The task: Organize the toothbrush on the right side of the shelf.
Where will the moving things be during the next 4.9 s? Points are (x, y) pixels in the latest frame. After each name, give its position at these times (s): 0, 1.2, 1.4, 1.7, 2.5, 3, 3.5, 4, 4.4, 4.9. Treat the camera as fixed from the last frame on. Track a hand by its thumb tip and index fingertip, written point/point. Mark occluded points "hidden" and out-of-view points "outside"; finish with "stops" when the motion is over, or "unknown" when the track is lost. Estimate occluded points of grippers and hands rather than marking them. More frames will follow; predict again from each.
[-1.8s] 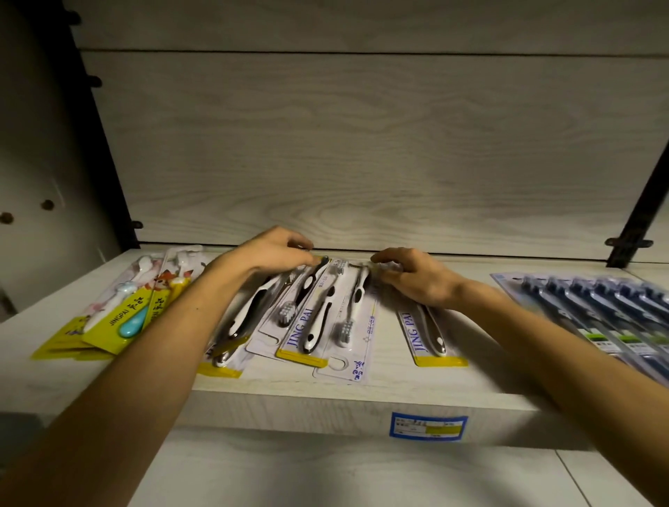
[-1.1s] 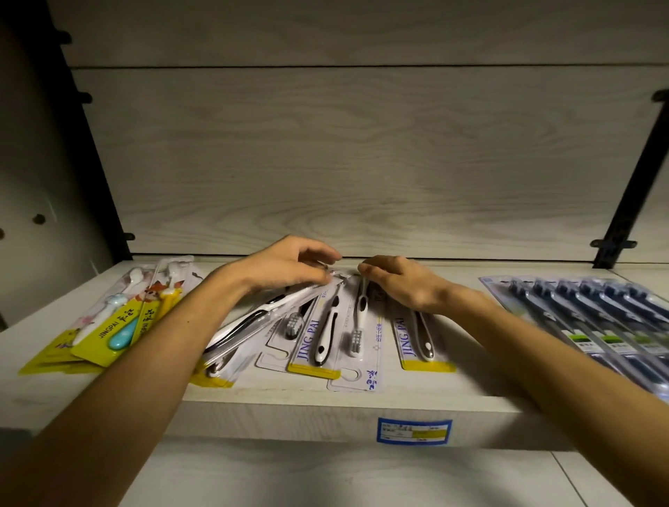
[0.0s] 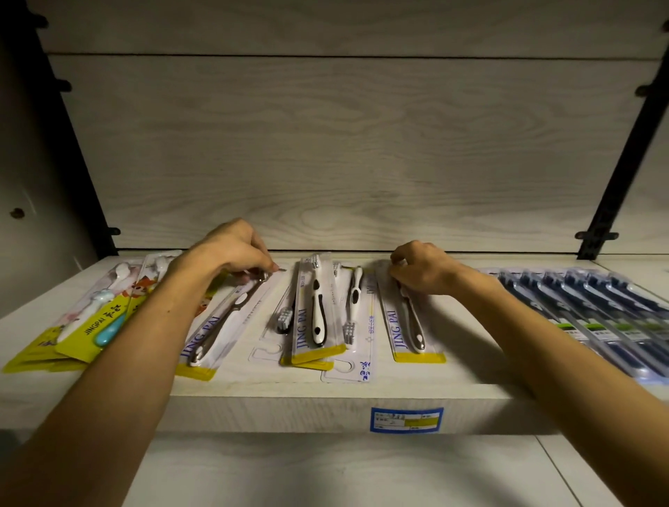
brown toothbrush pack: (409, 314) (463, 324) stops
brown toothbrush pack: (225, 319) (395, 321) (396, 323) (404, 323) (431, 323) stops
black and white toothbrush pack: (317, 305) (317, 305) (317, 305) (315, 316) (303, 307) (297, 296) (297, 311) (304, 314) (290, 311) (275, 308)
black and white toothbrush pack: (354, 314) (354, 314) (354, 314) (354, 314) (354, 314) (352, 301) (363, 281) (401, 268) (419, 271) (358, 287)
left hand: (276, 271)/(273, 269) (399, 256)/(385, 260) (374, 238)/(359, 241) (369, 276)/(361, 267) (315, 271)/(303, 254) (296, 256)/(299, 234) (308, 256)/(309, 237) (355, 273)/(360, 250) (375, 248)/(371, 254) (346, 264)/(319, 266)
right hand: (395, 268)/(396, 276) (404, 253)/(404, 244) (381, 263)/(385, 251) (386, 273)/(387, 265) (328, 319)/(349, 310) (351, 331)/(359, 312) (383, 282)/(385, 280) (452, 263)/(437, 263) (484, 266)/(465, 255) (410, 246)/(384, 250)

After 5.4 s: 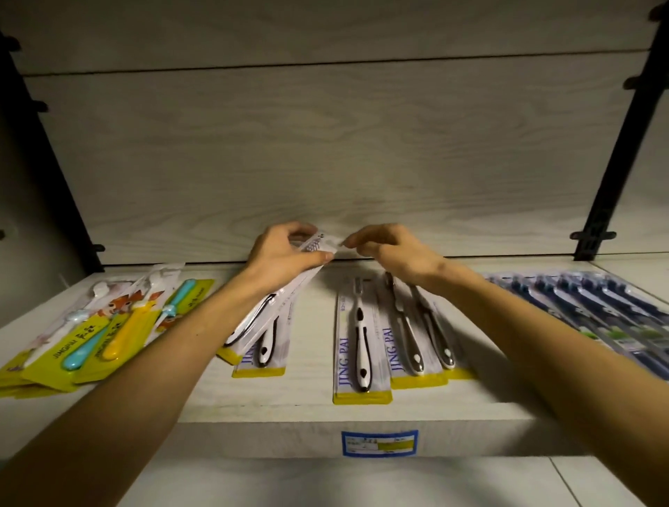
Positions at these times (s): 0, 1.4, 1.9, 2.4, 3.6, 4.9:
black and white toothbrush pack: (274, 296) (333, 339) stops
black and white toothbrush pack: (268, 338) (271, 322) (301, 341) stops
black and white toothbrush pack: (229, 345) (229, 345) (222, 316) (244, 319) (291, 324) (297, 321)
left hand: (330, 256)/(318, 234) (305, 280)/(307, 261) (280, 272)/(265, 265) (275, 277)/(272, 266) (304, 279)/(307, 270) (335, 312)/(329, 295)
right hand: (363, 250)/(345, 248) (337, 283)/(338, 280) (339, 283)/(351, 291) (334, 283)/(349, 297) (308, 290)/(345, 320) (375, 252)/(375, 257)

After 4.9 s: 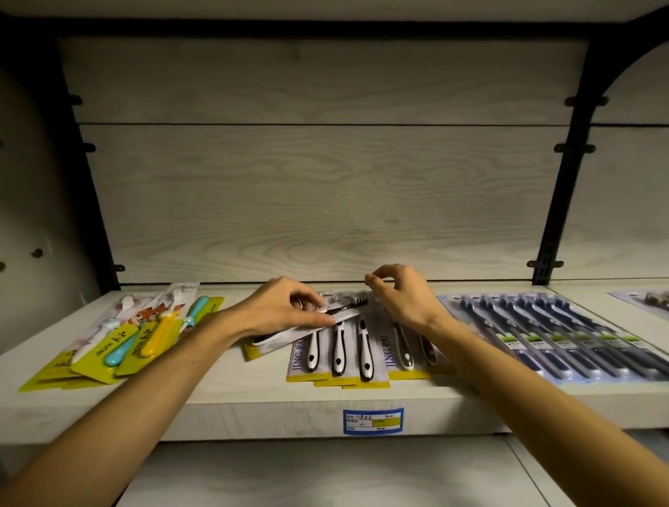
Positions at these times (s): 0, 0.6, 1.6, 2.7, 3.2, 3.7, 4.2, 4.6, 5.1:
brown toothbrush pack: (429, 347) (429, 347) (429, 347) (429, 347) (429, 347) (429, 347) (353, 325) (389, 326) (419, 328)
brown toothbrush pack: (401, 343) (401, 343) (401, 343) (401, 343) (401, 343) (372, 336) (343, 329) (383, 334) (398, 334)
black and white toothbrush pack: (340, 345) (340, 345) (340, 345) (340, 345) (340, 345) (340, 345) (316, 347) (335, 310) (330, 302)
black and white toothbrush pack: (313, 347) (313, 347) (313, 347) (313, 347) (313, 347) (313, 347) (311, 326) (310, 311) (307, 307)
black and white toothbrush pack: (366, 343) (366, 343) (366, 343) (366, 343) (366, 343) (366, 343) (342, 345) (364, 330) (359, 330)
black and white toothbrush pack: (308, 322) (283, 310) (288, 331) (301, 322) (301, 322) (296, 321) (292, 319) (289, 318) (281, 319)
left hand: (335, 320)/(329, 308) (300, 285)/(287, 281) (290, 292)/(275, 298) (373, 361)/(354, 319) (368, 374)/(356, 332) (297, 331)/(294, 307) (336, 345)/(337, 313) (387, 369)/(382, 327) (382, 341)/(365, 306)
right hand: (368, 273)/(367, 278) (353, 306)/(361, 299) (347, 313)/(358, 290) (374, 347)/(377, 338) (377, 360)/(369, 324) (327, 325)/(337, 303) (367, 329)/(387, 315) (401, 345)/(403, 332) (404, 341)/(406, 338)

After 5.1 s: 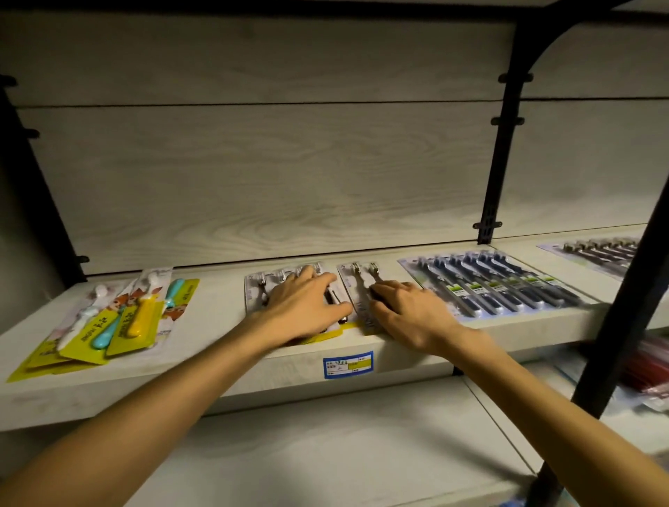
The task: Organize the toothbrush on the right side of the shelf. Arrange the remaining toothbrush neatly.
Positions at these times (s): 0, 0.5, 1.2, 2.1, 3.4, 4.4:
brown toothbrush pack: (378, 278) (392, 281) (397, 300) (397, 300) (384, 283) (385, 295)
black and white toothbrush pack: (303, 272) (304, 273) (308, 271) (276, 273) (326, 274) (325, 295)
black and white toothbrush pack: (282, 278) (284, 279) (288, 278) (258, 283) (306, 278) (306, 291)
black and white toothbrush pack: (331, 295) (329, 298) (325, 293) (326, 288) (351, 295) (349, 296)
black and white toothbrush pack: (259, 292) (261, 296) (265, 298) (243, 296) (284, 294) (271, 307)
left hand: (352, 301)/(335, 273) (336, 295)/(340, 290) (330, 296)/(334, 288) (306, 292)/(313, 274) (364, 294)/(350, 273) (344, 341)/(334, 294)
right hand: (370, 299)/(372, 297) (371, 298)/(371, 297) (369, 299)/(371, 298) (321, 284)/(346, 303) (381, 292)/(374, 274) (359, 322)/(359, 301)

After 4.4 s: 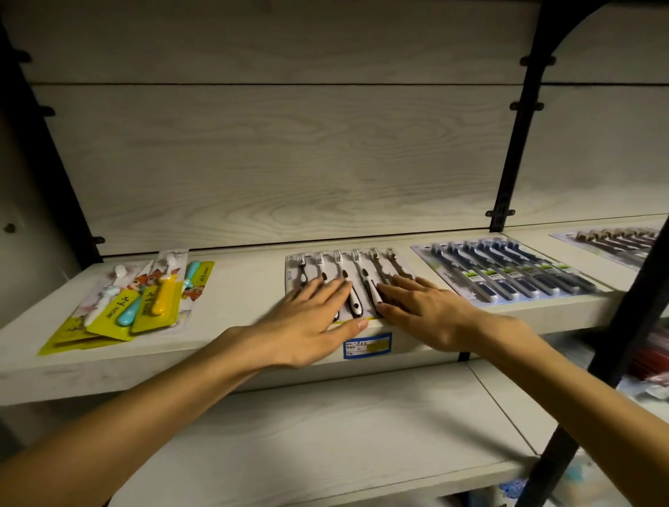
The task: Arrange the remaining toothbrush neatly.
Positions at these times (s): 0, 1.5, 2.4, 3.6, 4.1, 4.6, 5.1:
yellow children's toothbrush pack: (163, 294) (234, 296) (249, 296) (181, 319) stops
teal children's toothbrush pack: (129, 308) (149, 307) (157, 302) (153, 280) (232, 290) (237, 290) (251, 291)
teal children's toothbrush pack: (192, 283) (192, 283) (192, 283) (187, 256) (272, 271) (271, 268) (291, 293)
left hand: (364, 323)/(351, 278) (187, 270)/(190, 261) (206, 266)/(202, 252) (173, 236)/(166, 233) (250, 246)/(241, 244) (251, 248)/(244, 247) (261, 248)/(254, 244)
right hand: (377, 305)/(375, 286) (236, 269)/(260, 260) (252, 266)/(255, 261) (202, 243)/(218, 256) (300, 257)/(293, 252) (279, 247)/(295, 255) (291, 254)/(285, 255)

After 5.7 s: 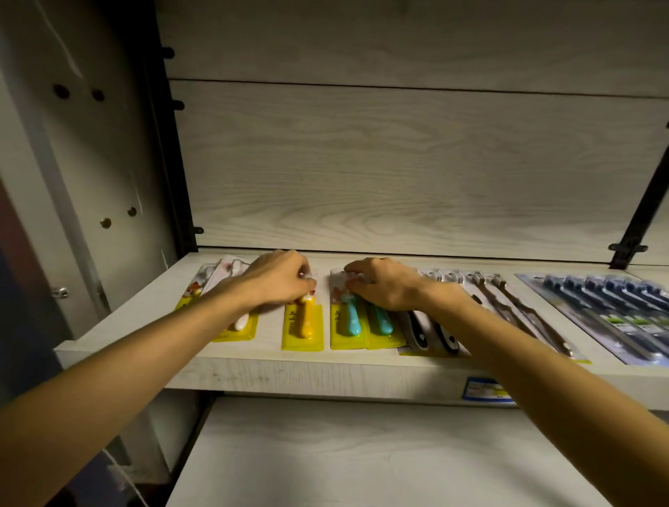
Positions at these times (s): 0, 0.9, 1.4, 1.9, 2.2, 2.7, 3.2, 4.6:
yellow children's toothbrush pack: (304, 314) (290, 317) (287, 315) (295, 319) stops
teal children's toothbrush pack: (351, 314) (333, 323) stops
teal children's toothbrush pack: (383, 319) (371, 331) stops
white children's toothbrush pack: (219, 277) (220, 304) (223, 297) (229, 293) (229, 293) hidden hidden (229, 321)
yellow children's toothbrush pack: (193, 292) (193, 292) (193, 292) (164, 319) (158, 300) (241, 309) (279, 313) (289, 311)
left hand: (315, 280)/(307, 279) (258, 266)/(241, 251) (232, 257)/(235, 253) (209, 278)/(214, 266) (185, 258)/(183, 244) (267, 254)/(267, 244) (306, 269)/(299, 264) (284, 275)/(286, 264)
right hand: (348, 280)/(348, 273) (296, 280)/(307, 273) (307, 273)/(310, 275) (306, 274)/(306, 276) (304, 275)/(305, 276) (306, 273)/(302, 274) (318, 275)/(312, 275) (316, 278)/(317, 274)

